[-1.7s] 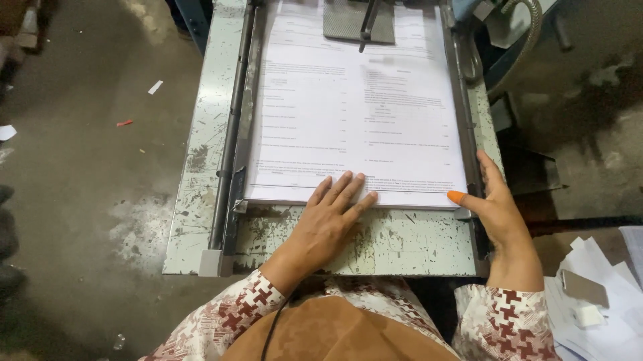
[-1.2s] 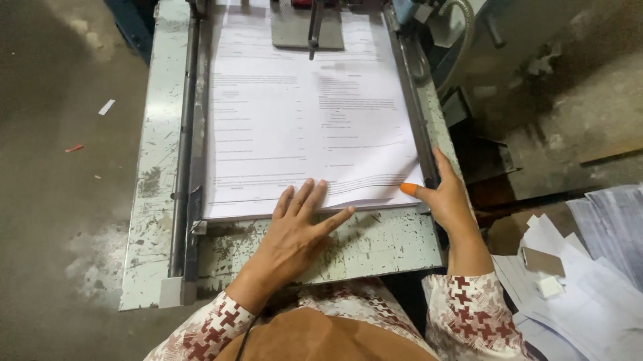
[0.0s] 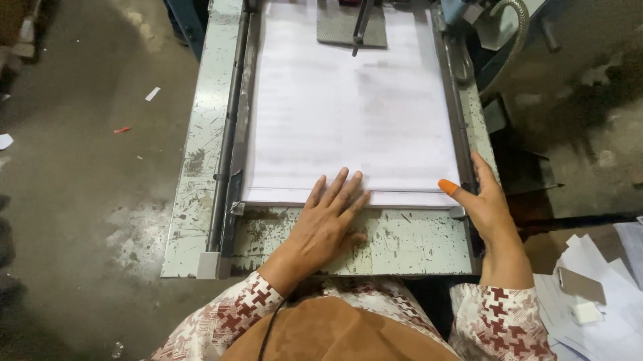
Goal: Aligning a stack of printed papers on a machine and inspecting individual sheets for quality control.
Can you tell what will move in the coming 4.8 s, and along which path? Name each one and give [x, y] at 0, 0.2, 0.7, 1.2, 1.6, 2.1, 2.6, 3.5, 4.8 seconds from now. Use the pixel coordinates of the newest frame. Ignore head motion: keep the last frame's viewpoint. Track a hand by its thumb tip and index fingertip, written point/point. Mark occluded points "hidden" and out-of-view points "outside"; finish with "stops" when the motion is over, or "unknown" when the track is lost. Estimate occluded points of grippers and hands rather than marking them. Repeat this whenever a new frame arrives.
left hand: [368, 238]/[370, 195] [368, 238]/[370, 194] [369, 236]/[371, 194] [370, 240]/[382, 202] [367, 238]/[372, 201] [370, 242]/[370, 201] [371, 245]/[373, 199] [371, 249]/[380, 204] [374, 247]/[369, 200]
right hand: [437, 182]/[474, 155] [439, 188]/[475, 154] [431, 189]/[473, 152] [431, 185]/[476, 154] [432, 185]/[474, 153] [448, 175]/[474, 156] [449, 188]/[477, 155] [430, 190]/[472, 152] [447, 187]/[476, 156]

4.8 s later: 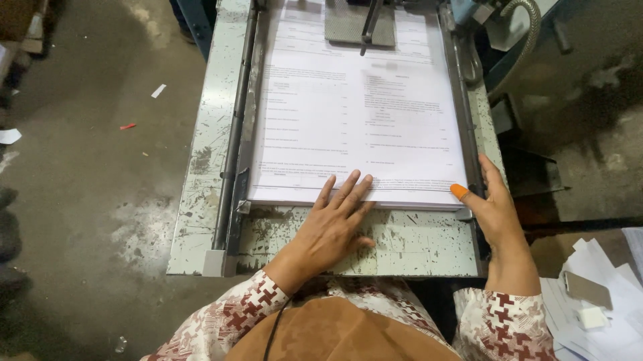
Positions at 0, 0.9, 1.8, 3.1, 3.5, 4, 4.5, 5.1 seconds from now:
left hand: [380, 247]/[376, 200] [381, 252]/[392, 207] [380, 246]/[381, 195] [377, 246]/[379, 193] [378, 245]/[389, 201] [378, 247]/[378, 198] [379, 247]/[382, 193] [377, 246]/[391, 205]
right hand: [455, 188]/[484, 157] [440, 191]/[481, 155] [451, 193]/[484, 153] [452, 192]/[483, 156] [445, 192]/[484, 154] [444, 188]/[483, 154] [457, 193]/[479, 158] [445, 191]/[483, 155]

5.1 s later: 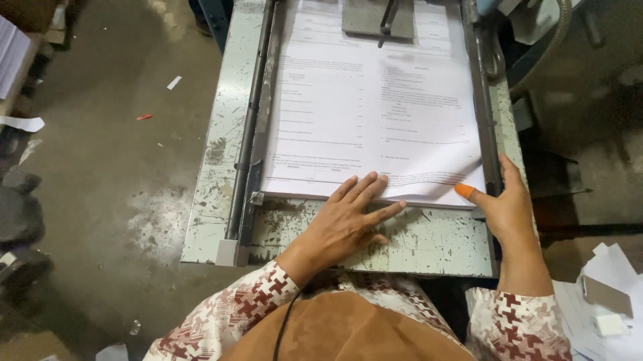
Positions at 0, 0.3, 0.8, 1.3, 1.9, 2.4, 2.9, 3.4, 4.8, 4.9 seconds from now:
left hand: [390, 242]/[405, 201] [391, 243]/[391, 191] [391, 242]/[390, 190] [390, 241]/[396, 189] [391, 240]/[390, 191] [391, 243]/[392, 186] [391, 240]/[400, 192] [391, 241]/[392, 187] [390, 242]/[403, 199] [390, 242]/[406, 202]
right hand: [461, 188]/[503, 152] [460, 188]/[502, 153] [481, 184]/[501, 156] [465, 192]/[503, 154] [475, 178]/[499, 154] [471, 184]/[499, 155] [461, 190]/[504, 152] stops

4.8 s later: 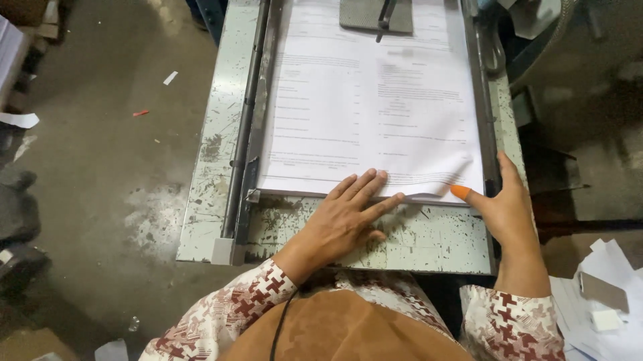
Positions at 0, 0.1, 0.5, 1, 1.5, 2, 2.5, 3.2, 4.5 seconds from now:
left hand: [387, 238]/[402, 195] [388, 238]/[405, 198] [389, 237]/[390, 190] [389, 238]/[389, 192] [392, 240]/[399, 196] [389, 240]/[402, 195] [390, 241]/[389, 191] [388, 237]/[391, 186] [386, 239]/[387, 201]
right hand: [457, 189]/[500, 147] [457, 188]/[504, 150] [455, 187]/[504, 151] [459, 177]/[503, 156] [449, 179]/[507, 154] [454, 180]/[507, 156] [466, 174]/[502, 158] [462, 188]/[500, 152] [424, 223]/[403, 198]

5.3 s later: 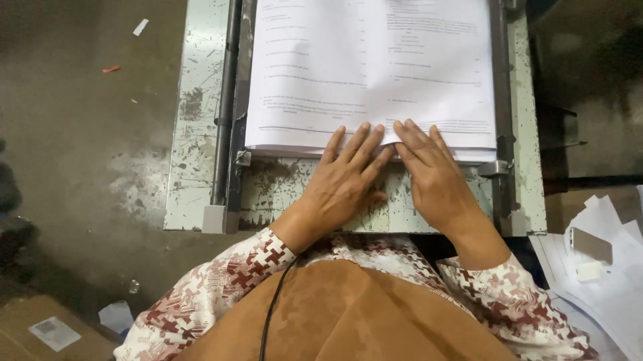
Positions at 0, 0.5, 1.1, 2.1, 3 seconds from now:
printed white paper sheets: [374, 68] [375, 74] [379, 60] [383, 49] [375, 59]
right hand: [410, 160]/[392, 144] [410, 164]/[396, 144] [408, 156]/[398, 130] [413, 90]/[420, 56] [415, 92]/[400, 95]

